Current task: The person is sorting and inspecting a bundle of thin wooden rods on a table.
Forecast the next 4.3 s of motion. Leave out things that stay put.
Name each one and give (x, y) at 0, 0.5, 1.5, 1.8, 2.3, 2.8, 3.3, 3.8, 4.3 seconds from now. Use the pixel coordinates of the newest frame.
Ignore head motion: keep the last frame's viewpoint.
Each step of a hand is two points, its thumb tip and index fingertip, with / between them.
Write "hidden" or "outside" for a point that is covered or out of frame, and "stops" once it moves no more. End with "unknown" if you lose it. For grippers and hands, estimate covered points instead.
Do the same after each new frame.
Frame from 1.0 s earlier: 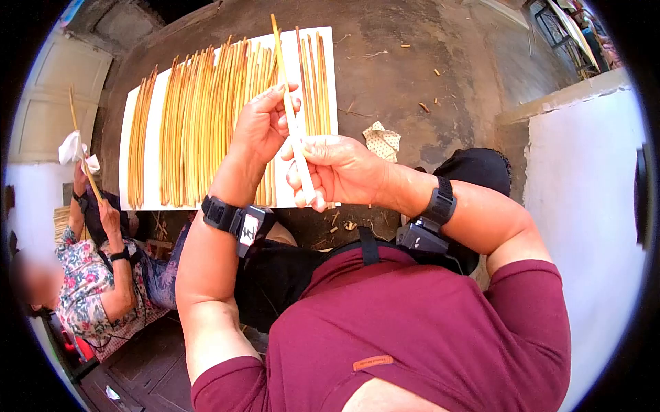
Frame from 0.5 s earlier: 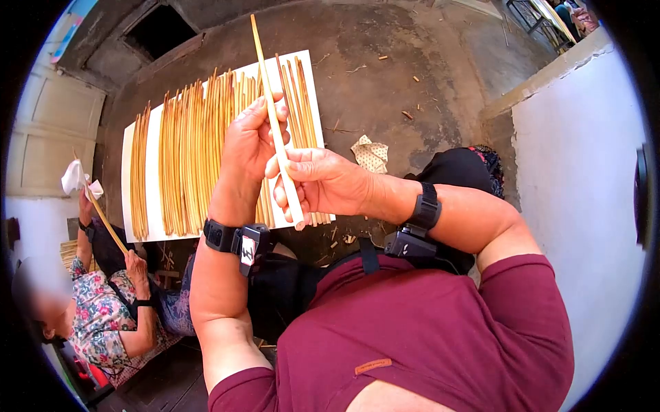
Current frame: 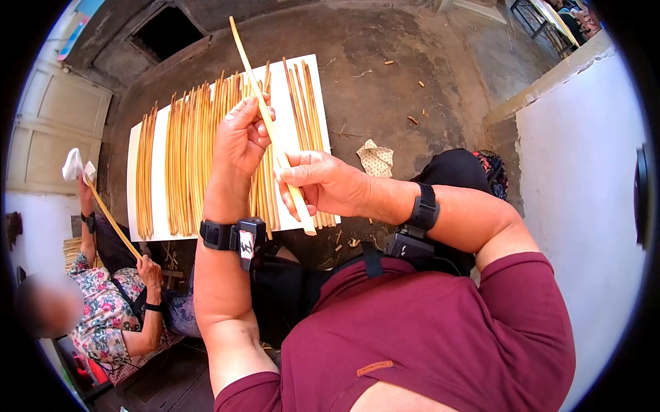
thin pale wooden rod: (269, 124) (272, 119) (282, 134) (275, 142) (266, 144) (274, 143) (280, 123) (301, 144) (309, 147)
left hand: (250, 94)/(266, 93) (256, 93)/(270, 91) (256, 96)/(271, 95) (242, 99)/(252, 105) (243, 104)/(248, 112) (251, 104)/(260, 107) (252, 102)/(261, 101) (268, 118)/(268, 116) (271, 127)/(271, 125)
right hand: (285, 165)/(282, 178) (286, 156)/(284, 171) (303, 149)/(290, 173) (297, 166)/(295, 192) (283, 169)/(285, 192) (288, 151)/(285, 179) (304, 152)/(305, 167) (322, 156)/(327, 165) (318, 146)/(323, 156)

